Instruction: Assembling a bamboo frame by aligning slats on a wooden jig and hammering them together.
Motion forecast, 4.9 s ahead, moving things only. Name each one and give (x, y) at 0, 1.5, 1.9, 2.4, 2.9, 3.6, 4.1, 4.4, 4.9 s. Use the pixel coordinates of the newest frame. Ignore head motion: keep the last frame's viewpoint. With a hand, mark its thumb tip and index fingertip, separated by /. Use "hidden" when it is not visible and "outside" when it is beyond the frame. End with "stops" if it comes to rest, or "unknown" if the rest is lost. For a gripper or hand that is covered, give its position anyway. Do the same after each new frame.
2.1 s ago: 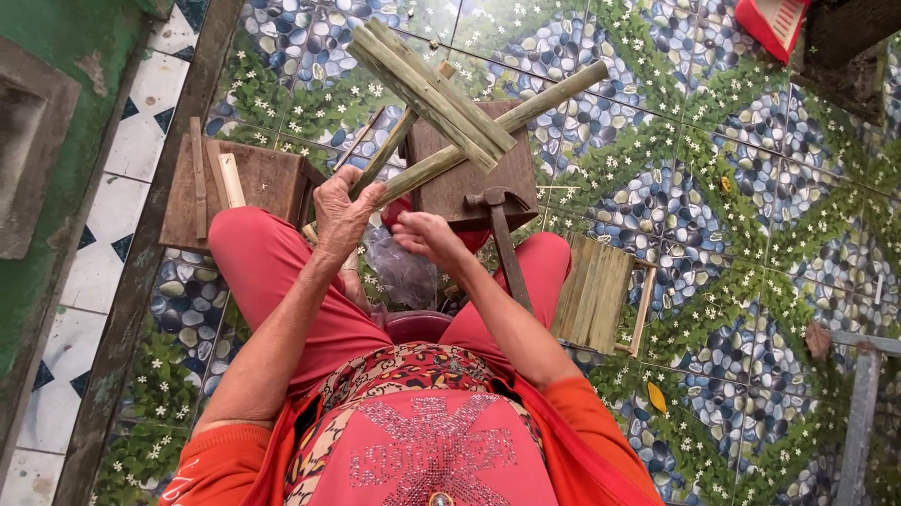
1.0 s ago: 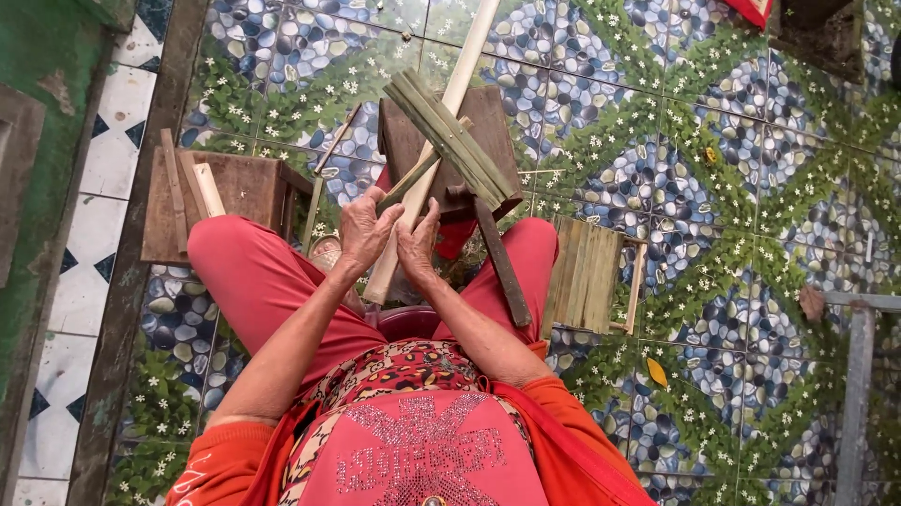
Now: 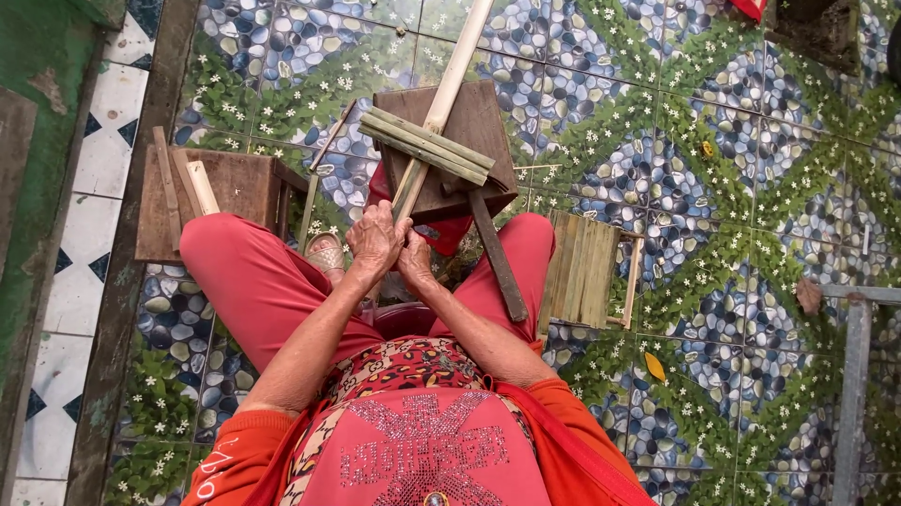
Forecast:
green bamboo slat panel with crosspiece: (424, 148) (432, 153) (432, 153) (430, 155) (427, 156) (430, 158) (430, 156) (428, 162) (432, 164)
long pale bamboo strip: (435, 121) (444, 125) (444, 133) (444, 133) (441, 135) (441, 138) (442, 139) stops
claw hammer with wooden handle: (491, 243) (547, 196) (462, 183) (476, 178) (467, 175) (464, 187) (454, 194) (467, 189) (501, 163)
left hand: (407, 220)/(389, 214) (397, 222)/(400, 184) (388, 221)/(400, 187) stops
right hand: (389, 235)/(392, 240) (530, 224)/(549, 209) (465, 217)/(477, 188) (479, 214)/(488, 196) (470, 205)/(478, 181) (471, 224)/(479, 202) (472, 218)/(478, 208) (471, 226)/(483, 211) (481, 196)/(498, 177)

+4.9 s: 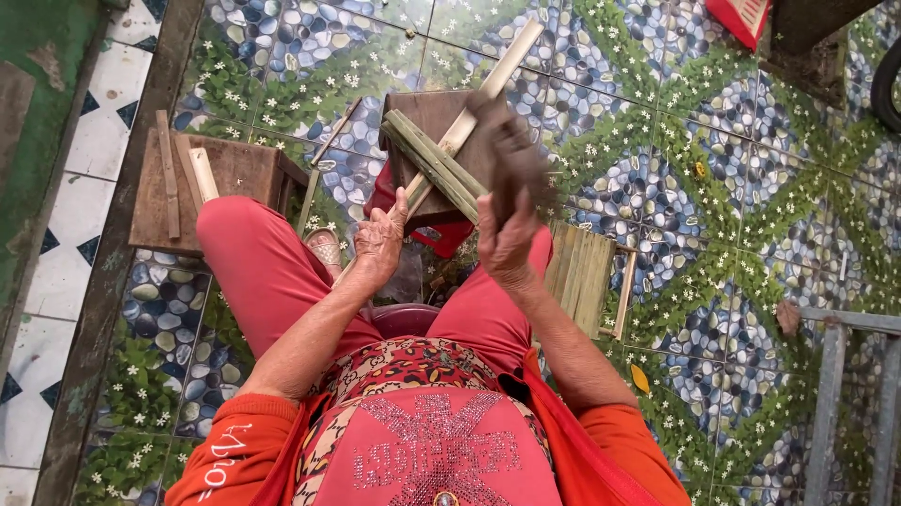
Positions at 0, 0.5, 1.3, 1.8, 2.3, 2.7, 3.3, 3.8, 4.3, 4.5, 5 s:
claw hammer with wooden handle: (511, 169) (471, 192) (478, 180) (495, 181) (475, 186) (467, 192) (507, 169) (450, 199) (513, 204) (514, 213) (510, 241)
left hand: (385, 223)/(402, 191) (384, 223)/(402, 192) (385, 220)/(402, 190) (385, 220)/(404, 192) (384, 221)/(404, 192) (384, 223)/(403, 192) (381, 223)/(401, 192) (380, 223)/(398, 191) (384, 239)/(391, 190) (389, 240)/(390, 195) (404, 232)/(398, 220)
right hand: (487, 200)/(505, 182) (465, 228)/(481, 217) (479, 215)/(490, 204) (483, 211)/(494, 211) (473, 217)/(486, 210) (467, 224)/(481, 218) (492, 201)/(505, 199) (456, 235)/(473, 229) (499, 213)/(503, 222) (497, 216)/(504, 224) (510, 228)/(518, 226)

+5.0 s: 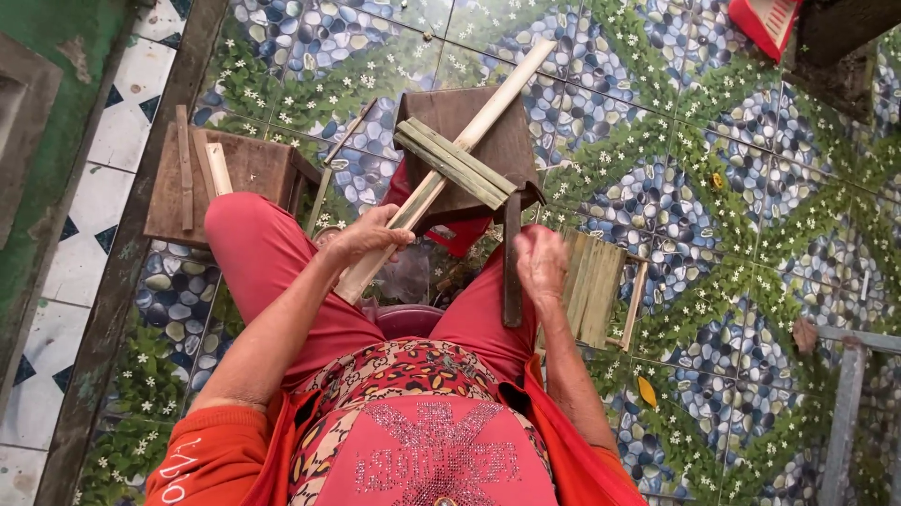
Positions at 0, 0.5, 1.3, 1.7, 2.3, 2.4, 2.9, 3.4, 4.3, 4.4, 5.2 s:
green bamboo slat panel with crosspiece: (452, 164) (450, 163) (458, 165) (472, 142) (464, 182) (456, 186) (447, 197) (441, 198) (423, 186) (423, 191) (429, 209)
long pale bamboo strip: (450, 166) (453, 175) (458, 179) (469, 156) stops
left hand: (413, 237)/(407, 225) (428, 247)/(419, 236) (442, 250)/(421, 243) (425, 224)/(424, 222) (412, 208)/(414, 196) (412, 205)/(423, 193) (424, 228)/(433, 212) (429, 209)/(436, 207) (433, 233)/(437, 225) (425, 227)/(430, 226) (429, 237)/(428, 238)
right hand: (520, 237)/(528, 235) (490, 203)/(491, 167) (502, 203)/(501, 170) (504, 206)/(513, 165) (479, 245)/(471, 238) (475, 256)/(464, 245) (474, 266)/(472, 272) (459, 271)/(459, 276) (459, 247)/(485, 198) (460, 253)/(474, 209) (463, 243)/(469, 241)

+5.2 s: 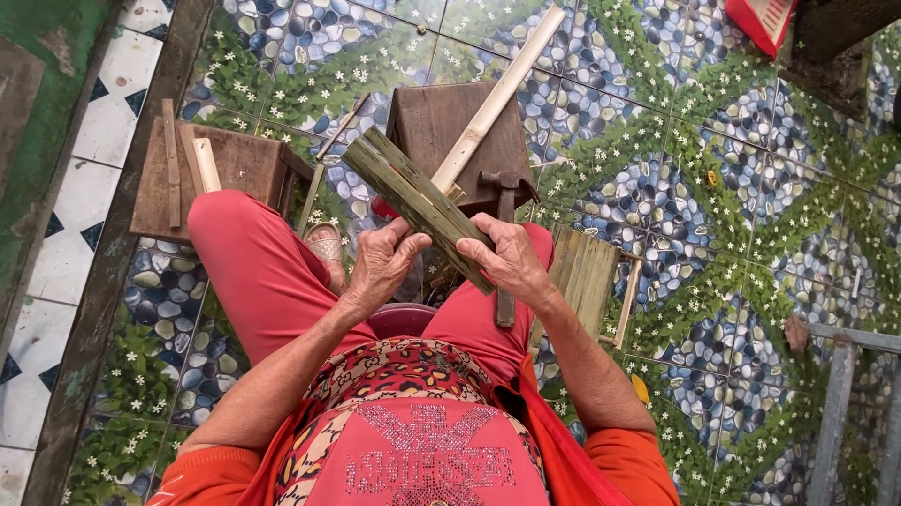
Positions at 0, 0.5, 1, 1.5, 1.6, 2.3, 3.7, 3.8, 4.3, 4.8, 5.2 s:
green bamboo slat panel with crosspiece: (421, 207) (416, 204) (453, 249) (408, 220) (386, 210) (363, 193) (375, 199) (375, 199) (377, 198) (408, 195) (500, 202)
claw hammer with wooden handle: (505, 232) (505, 232) (505, 232) (505, 232) (505, 232) (505, 232) (505, 232) (505, 232) (505, 253) (514, 246) (588, 265)
left hand: (422, 235)/(420, 236) (418, 241)/(417, 230) (444, 266)/(442, 275) (408, 239)/(406, 256) (385, 225)/(389, 244) (364, 209)/(375, 222) (379, 217)/(392, 227) (380, 218)/(390, 226) (380, 217)/(391, 227) (399, 209)/(408, 226) (489, 219)/(470, 229)
right hand: (455, 242)/(462, 239) (448, 265)/(465, 234) (428, 209)/(426, 221) (415, 172)/(406, 171) (425, 165)/(428, 151) (461, 185)/(449, 181) (482, 196)/(470, 191) (486, 201)/(472, 196) (504, 246)/(520, 227) (487, 240)/(500, 234) (548, 244)/(551, 234)

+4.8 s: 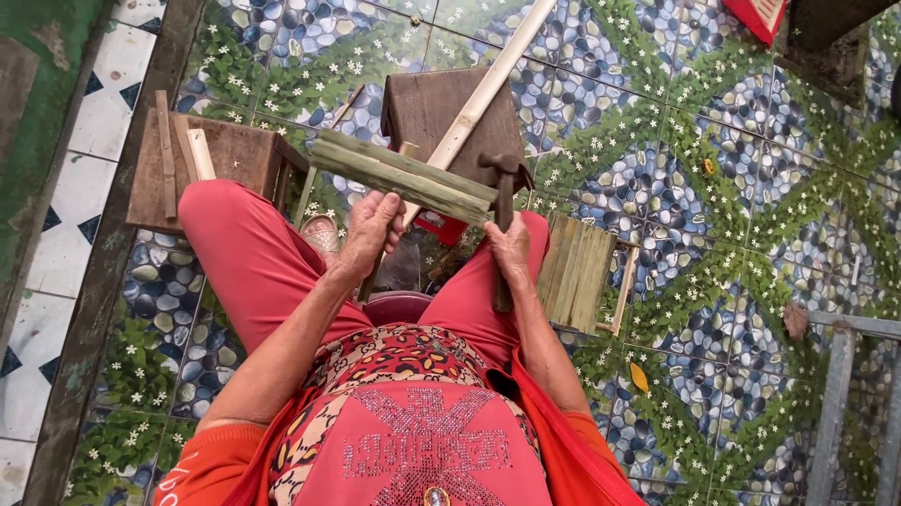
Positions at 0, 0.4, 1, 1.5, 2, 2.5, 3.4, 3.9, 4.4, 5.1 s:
green bamboo slat panel with crosspiece: (401, 177) (492, 182) (495, 146) (503, 118) (502, 125) (505, 124) (505, 122) (508, 126) (503, 121) (432, 129)
claw hammer with wooden handle: (504, 218) (565, 226) (601, 214) (612, 170) (603, 144) (598, 145) (657, 121) (653, 135) (659, 169) (506, 237)
left hand: (392, 191)/(402, 209) (481, 200)/(463, 209) (484, 167)/(475, 178) (488, 139)/(475, 149) (481, 148)/(475, 153) (521, 129)/(501, 129) (517, 126)/(491, 135) (519, 132)/(501, 141) (508, 130)/(494, 142) (445, 128)/(445, 136)
right hand: (482, 226)/(495, 220) (542, 227)/(545, 217) (572, 231)/(562, 215) (580, 181)/(603, 168) (575, 155)/(589, 128) (569, 156)/(583, 127) (612, 136)/(635, 97) (603, 150)/(612, 125) (612, 175)/(617, 169) (488, 218)/(494, 217)

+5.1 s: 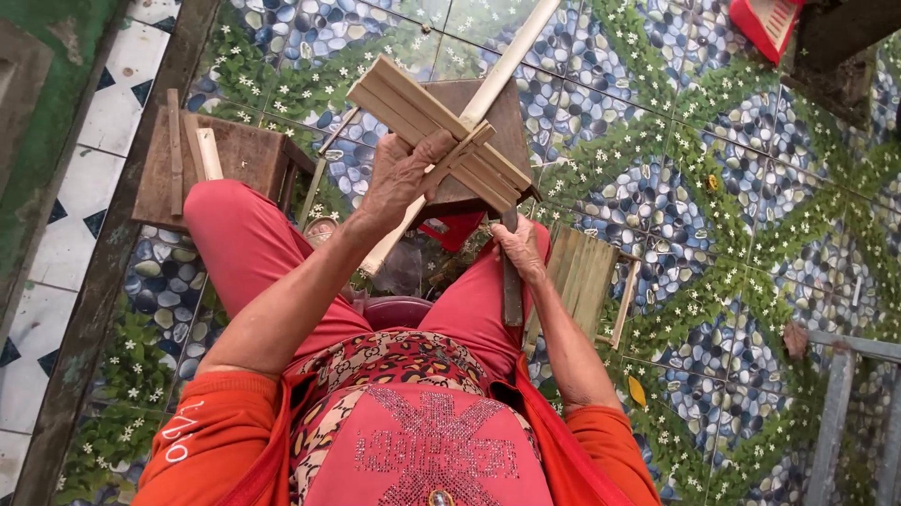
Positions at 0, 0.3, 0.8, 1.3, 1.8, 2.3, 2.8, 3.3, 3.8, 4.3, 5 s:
green bamboo slat panel with crosspiece: (441, 136) (430, 178) (444, 189) (441, 187) (443, 211) (439, 216) (451, 233) (445, 230) (421, 214) (417, 210) (382, 187)
left hand: (454, 137)/(453, 144) (439, 168)/(447, 156) (440, 216)/(463, 189) (424, 212)/(416, 197) (434, 230)/(421, 235) (438, 236)/(429, 248) (440, 243)/(434, 259) (434, 243)/(434, 255) (413, 237)/(415, 241) (413, 231)/(416, 247) (383, 212)/(394, 220)
right hand: (492, 225)/(499, 225) (520, 204)/(529, 198) (435, 269)/(432, 239) (449, 261)/(444, 242) (446, 261)/(443, 247) (459, 264)/(454, 251) (440, 204)/(444, 212) (428, 199)/(427, 214) (449, 183)/(439, 183) (433, 182)/(427, 177) (472, 167)/(477, 148)

